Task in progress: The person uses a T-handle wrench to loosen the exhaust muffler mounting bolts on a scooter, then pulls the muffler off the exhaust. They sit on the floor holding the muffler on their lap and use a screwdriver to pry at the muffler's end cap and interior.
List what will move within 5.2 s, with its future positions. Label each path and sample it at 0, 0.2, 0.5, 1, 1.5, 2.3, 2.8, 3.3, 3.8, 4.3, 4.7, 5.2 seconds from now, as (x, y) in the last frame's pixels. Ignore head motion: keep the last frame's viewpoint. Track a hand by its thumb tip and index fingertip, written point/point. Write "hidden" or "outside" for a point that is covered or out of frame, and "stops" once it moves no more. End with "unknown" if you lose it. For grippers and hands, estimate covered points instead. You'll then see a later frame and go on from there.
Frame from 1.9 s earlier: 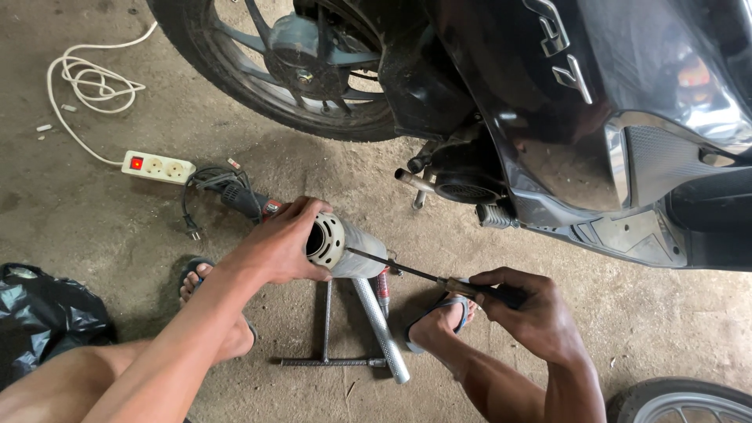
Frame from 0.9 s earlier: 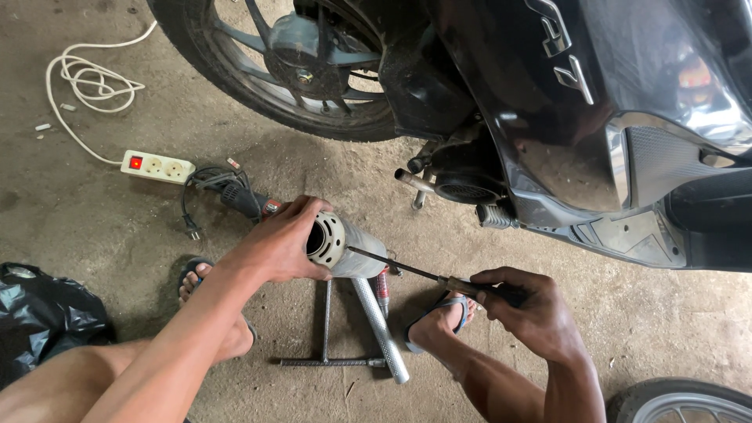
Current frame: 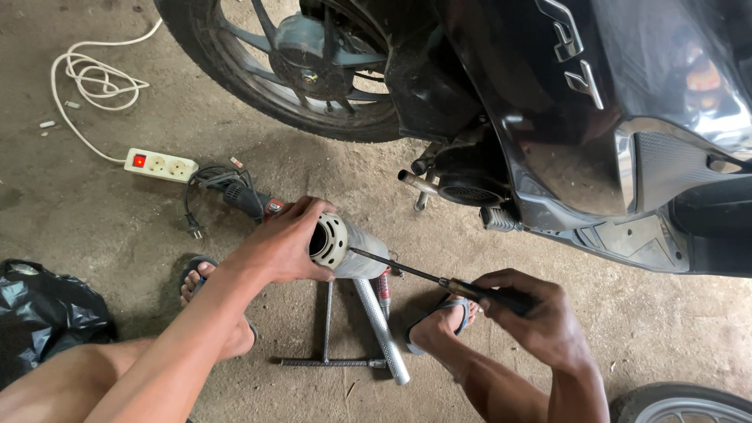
long screwdriver with dark handle: (447, 283) (450, 267) (442, 263) (452, 271) (454, 270) (454, 269) (456, 269) (458, 268) (456, 268) (458, 268) (457, 270) (461, 265)
left hand: (326, 286)/(327, 208) (330, 283)/(325, 207) (329, 265)/(321, 201) (333, 279)/(329, 212) (337, 281)/(331, 208) stops
right hand: (485, 308)/(479, 285) (511, 270)/(495, 265) (489, 257)/(482, 281) (502, 273)/(491, 277) (516, 267)/(494, 276) (513, 283)/(504, 274) (516, 276)/(501, 277) (514, 289)/(513, 270) (518, 285)/(509, 268) (517, 293)/(510, 271) (521, 274)/(502, 278) (524, 278)/(516, 264)

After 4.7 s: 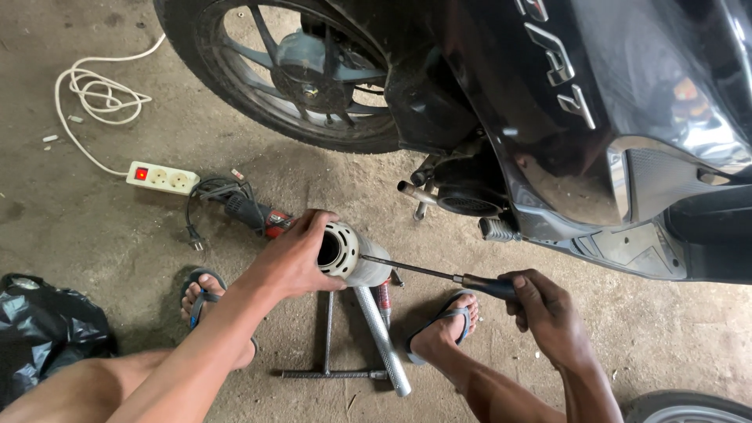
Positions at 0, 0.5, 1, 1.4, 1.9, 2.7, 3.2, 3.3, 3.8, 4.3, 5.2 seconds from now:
right hand: (517, 282)/(499, 286) (520, 286)/(513, 272) (517, 293)/(510, 283) (521, 287)/(512, 277) (519, 290)/(508, 285) (514, 295)/(506, 286) (519, 282)/(503, 286) (517, 287)/(507, 283) (518, 285)/(506, 291) (513, 296)/(517, 276) (521, 289)/(509, 292)

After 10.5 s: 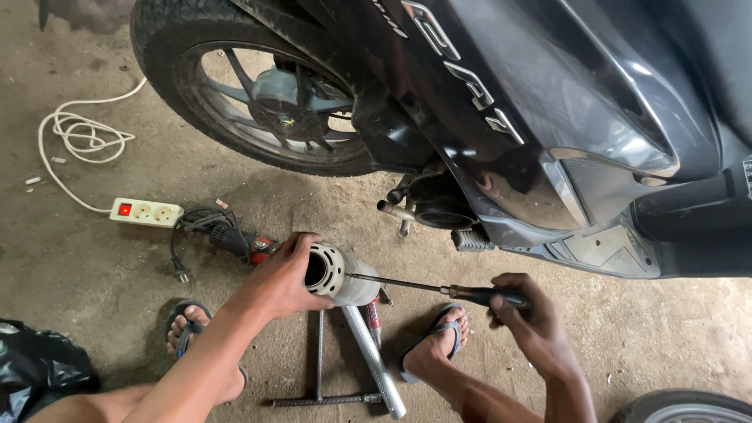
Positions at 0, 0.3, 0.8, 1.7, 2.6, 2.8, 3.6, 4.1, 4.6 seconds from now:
long screwdriver with dark handle: (442, 289) (441, 289) (442, 290) (440, 286) (443, 285) (443, 283) (463, 293) hidden hidden
right hand: (499, 300)/(493, 289) (499, 296)/(490, 296) (502, 284)/(487, 301) (497, 299)/(493, 292) (503, 283)/(496, 292) (500, 303)/(499, 296) (520, 294)/(529, 272) (353, 291)/(355, 296) (358, 295)/(355, 289)

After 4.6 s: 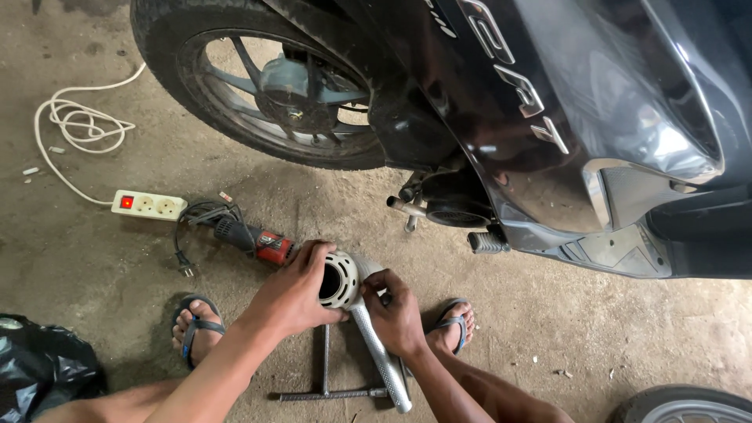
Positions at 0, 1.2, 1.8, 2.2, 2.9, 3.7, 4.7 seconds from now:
gray exhaust muffler with silver end cap: (348, 278) (351, 280) (349, 282) (349, 281) (359, 288) (369, 327) (350, 330)
long screwdriver with dark handle: hidden hidden (377, 371) (328, 416) stops
left hand: (339, 319)/(327, 246) (339, 318)/(326, 247) (330, 323)/(325, 242) (333, 315)/(327, 248) (362, 332)/(350, 239) (373, 378)/(367, 276) (351, 376)/(354, 292)
right hand: (369, 295)/(366, 289) (379, 304)/(373, 292) (357, 329)/(357, 327) (360, 330)/(364, 322) (342, 323)/(375, 250) (356, 367)/(395, 281) (344, 373)/(359, 295)

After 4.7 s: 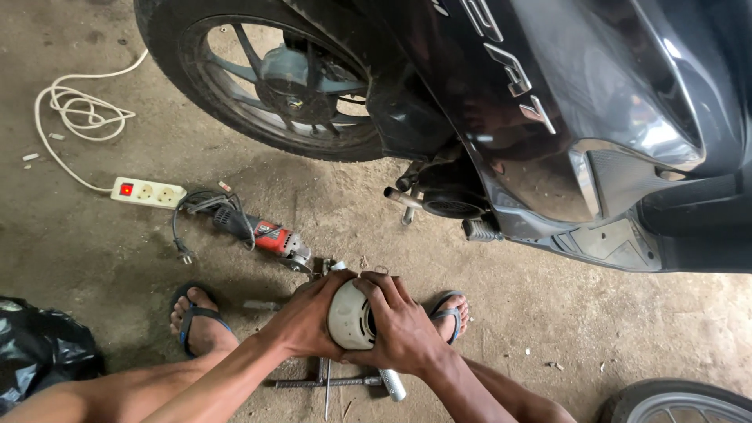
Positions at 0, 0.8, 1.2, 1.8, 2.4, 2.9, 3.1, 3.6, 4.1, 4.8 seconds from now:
gray exhaust muffler with silver end cap: (349, 315) (347, 315) (350, 312) (332, 287) (293, 286) (308, 301) (324, 298) (346, 290) (355, 289) (360, 281)
left hand: (349, 360)/(353, 278) (352, 357)/(354, 280) (356, 356)/(350, 280) (327, 317)/(334, 249) (275, 325)/(272, 244) (290, 361)/(304, 282) (302, 367)/(326, 301) (347, 340)/(285, 301) (352, 342)/(300, 312) (348, 344)/(298, 304)
right hand: (342, 356)/(358, 280) (341, 351)/(361, 284) (346, 352)/(358, 282) (383, 276)/(376, 258) (356, 309)/(353, 307) (347, 295)/(339, 312) (362, 282)/(319, 288) (380, 274)/(354, 275) (385, 280)/(371, 277) (384, 274)/(363, 272)

